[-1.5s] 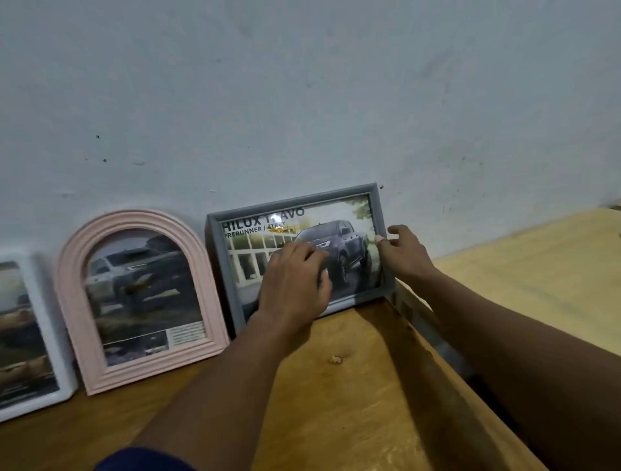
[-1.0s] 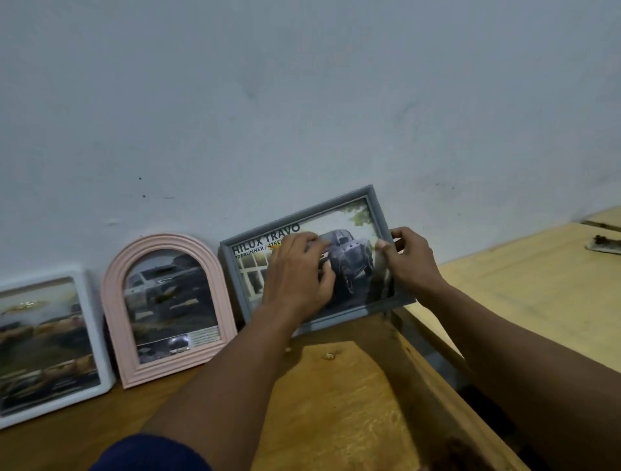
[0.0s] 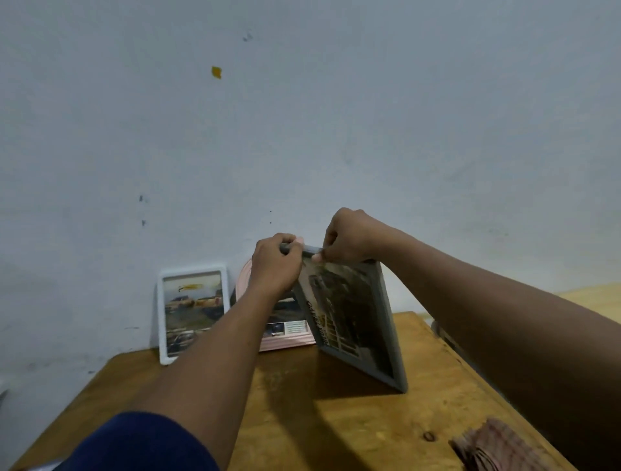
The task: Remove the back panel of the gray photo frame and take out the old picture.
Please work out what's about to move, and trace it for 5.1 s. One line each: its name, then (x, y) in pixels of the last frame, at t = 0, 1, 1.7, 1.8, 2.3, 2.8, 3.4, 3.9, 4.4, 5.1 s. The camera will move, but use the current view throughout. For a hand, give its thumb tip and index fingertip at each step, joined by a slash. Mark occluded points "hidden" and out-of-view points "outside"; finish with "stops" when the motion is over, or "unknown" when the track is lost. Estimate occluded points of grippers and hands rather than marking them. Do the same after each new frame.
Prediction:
gray photo frame: (347, 316) (326, 411) (288, 423) (285, 422) (269, 415) stops
brown cardboard back panel: hidden (321, 408) (284, 421) (281, 422) (271, 420) (269, 417) (266, 412) (258, 383) (260, 372) (415, 360)
Double Cab pickup truck picture: (345, 316) hidden hidden hidden hidden hidden hidden (264, 412) stops
left hand: (297, 236)/(297, 236) (241, 390)/(251, 371) (204, 408)/(217, 378) (198, 408)/(211, 380) (187, 393)/(201, 379) (193, 404)/(191, 373) (187, 385)/(196, 370) (200, 391)/(200, 389) (217, 330)/(216, 307) (366, 355)/(352, 336)
right hand: (311, 257)/(327, 252) (323, 407)/(345, 381) outside/(255, 414) outside/(255, 412) (200, 445)/(245, 429) (200, 435)/(234, 406) (205, 436)/(235, 419) (224, 357)/(240, 352) (250, 333)/(268, 340) (457, 343)/(471, 340)

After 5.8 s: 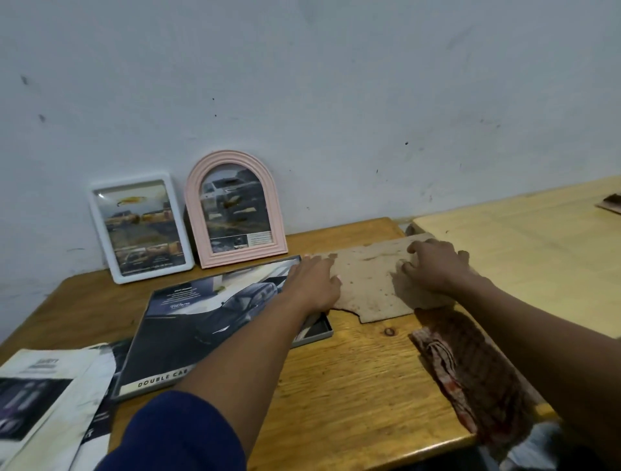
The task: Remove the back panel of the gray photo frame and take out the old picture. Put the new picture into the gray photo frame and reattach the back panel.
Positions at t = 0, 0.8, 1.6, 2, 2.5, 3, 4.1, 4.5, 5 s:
brown cardboard back panel: (380, 279) (397, 286) stops
Double Cab pickup truck picture: (225, 319) (228, 310) (244, 345) (255, 437) (260, 430) (281, 436) stops
car interior and off-road picture: (102, 408) (102, 408) (102, 408) (102, 408) (102, 408) outside (61, 364) (181, 320) (206, 319)
left hand: (338, 274)/(331, 262) (197, 315)/(184, 297) (196, 339)/(183, 305) (230, 460)/(207, 439) (216, 420)/(209, 410) (83, 408)/(65, 373) (64, 389)/(48, 367) (88, 379)/(70, 353) (182, 330)/(178, 323)
right hand: (401, 261)/(409, 251) (250, 311)/(270, 271) (299, 310)/(305, 292) (311, 422)/(330, 386) (280, 398)/(298, 373) (94, 382)/(92, 354) (123, 307)/(95, 271) (253, 271)/(239, 250) (258, 296)/(266, 292)

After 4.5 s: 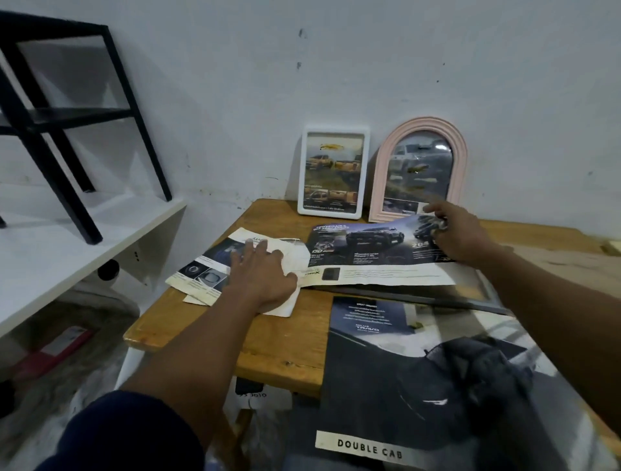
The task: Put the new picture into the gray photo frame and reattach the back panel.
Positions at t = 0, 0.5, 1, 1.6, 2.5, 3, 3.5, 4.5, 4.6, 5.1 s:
brown cardboard back panel: (572, 272) (572, 272) (572, 272) outside (566, 240) (446, 232) (448, 229) (446, 232) (443, 233) (450, 239)
car interior and off-road picture: (378, 253) (407, 258) (418, 261) (430, 266) (430, 266) hidden hidden hidden hidden hidden
left hand: (295, 272)/(280, 250) (367, 263)/(359, 257) (363, 249)/(353, 242) (537, 285)/(520, 261) (404, 256)/(393, 247) (349, 253)/(339, 246) (371, 257)/(352, 236) (378, 272)/(348, 233) (379, 273)/(348, 235) (378, 266)/(344, 236)
right hand: (439, 234)/(428, 213) (433, 259)/(437, 259) (465, 243)/(470, 232) outside (477, 256)/(509, 251) (438, 260)/(464, 257) (436, 258)/(444, 251) (430, 259)/(447, 245) stops

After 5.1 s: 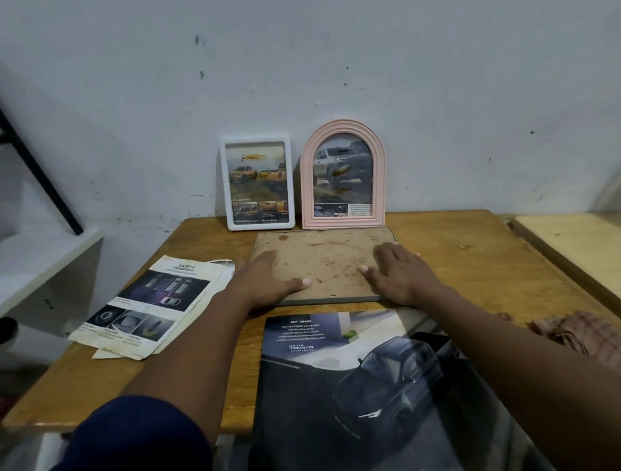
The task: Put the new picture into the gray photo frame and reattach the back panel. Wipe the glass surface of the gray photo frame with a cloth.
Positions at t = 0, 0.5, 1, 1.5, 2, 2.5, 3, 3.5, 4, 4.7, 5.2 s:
gray photo frame: (326, 265) (331, 264) (419, 231) (405, 197) (352, 235) (365, 263) stops
brown cardboard back panel: (326, 263) (330, 262) (414, 224) (391, 194) hidden hidden hidden hidden hidden hidden hidden
car interior and off-road picture: hidden hidden hidden hidden (351, 233) (366, 263) stops
red checkered cloth: (580, 335) (580, 335) (580, 335) (580, 335) (580, 335) (580, 335) (580, 335) (596, 366) (374, 242) (353, 251) (386, 266)
left hand: (309, 277)/(274, 249) (300, 262)/(278, 243) (379, 245)/(360, 231) (354, 62)/(347, 82) (302, 179)/(283, 167) (341, 271)/(309, 236) (478, 297)/(459, 248) (477, 286)/(459, 251) (311, 249)/(307, 223) (310, 257)/(292, 235) (307, 253)/(293, 235)
right hand: (361, 264)/(376, 247) (399, 252)/(405, 241) (485, 166)/(496, 152) (409, 5)/(402, 56) (389, 221)/(396, 229) (401, 264)/(418, 255) (508, 296)/(507, 277) (543, 324)/(529, 303) (351, 215)/(347, 209) (347, 248)/(342, 232) (375, 244)/(383, 232)

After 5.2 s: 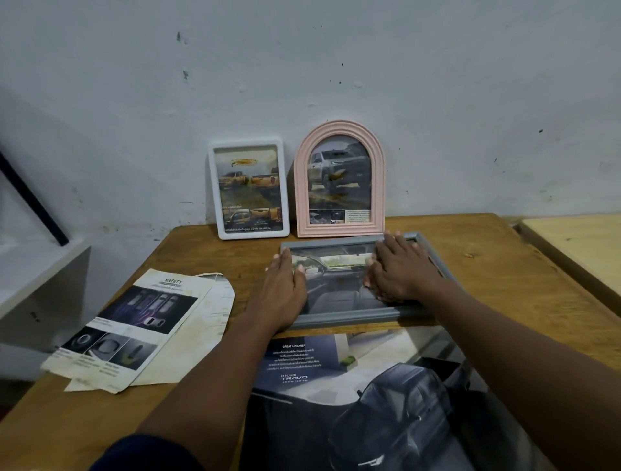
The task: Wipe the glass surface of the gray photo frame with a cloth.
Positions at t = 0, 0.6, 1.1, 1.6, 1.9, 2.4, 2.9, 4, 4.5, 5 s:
red checkered cloth: (386, 280) (312, 283) (307, 297) (383, 308) (301, 315) (410, 333) (470, 323) (473, 314) (410, 336) (399, 343)
left hand: (301, 266)/(286, 246) (295, 258)/(280, 245) (290, 257)/(277, 243) (301, 259)/(282, 248) (282, 253)/(274, 249) (295, 261)/(279, 257) (303, 263)/(284, 244) (375, 279)/(356, 255) (359, 261)/(348, 241) (380, 310)/(381, 283)
right hand: (374, 256)/(383, 241) (315, 252)/(328, 243) (314, 285)/(298, 267) (369, 278)/(399, 264) (295, 293)/(298, 286) (393, 300)/(376, 292) (435, 280)/(425, 290) (438, 291)/(439, 270) (403, 271)/(394, 255) (422, 277)/(430, 259)

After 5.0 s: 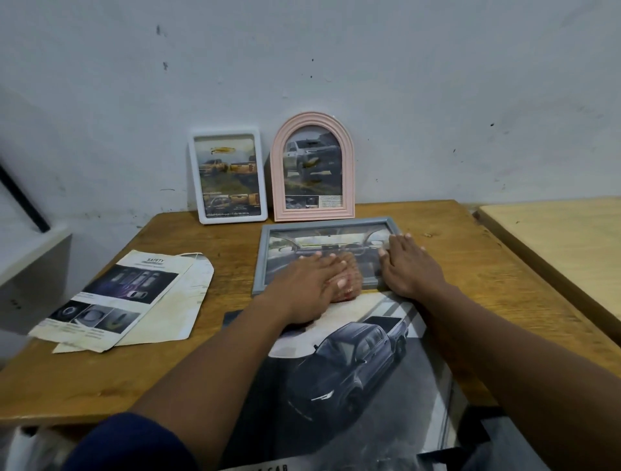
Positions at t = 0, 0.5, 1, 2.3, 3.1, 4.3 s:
red checkered cloth: (338, 278) (281, 271) (277, 247) (380, 232) (436, 286) (443, 313)
left hand: (343, 277)/(346, 256) (272, 268)/(279, 253) (272, 239)/(272, 228) (278, 240)/(268, 224) (314, 274)/(301, 248) (283, 244)/(274, 236)
right hand: (382, 251)/(392, 236) (379, 254)/(387, 237) (359, 250)/(361, 230) (388, 236)/(386, 225) (456, 285)/(436, 267) (391, 234)/(403, 230)

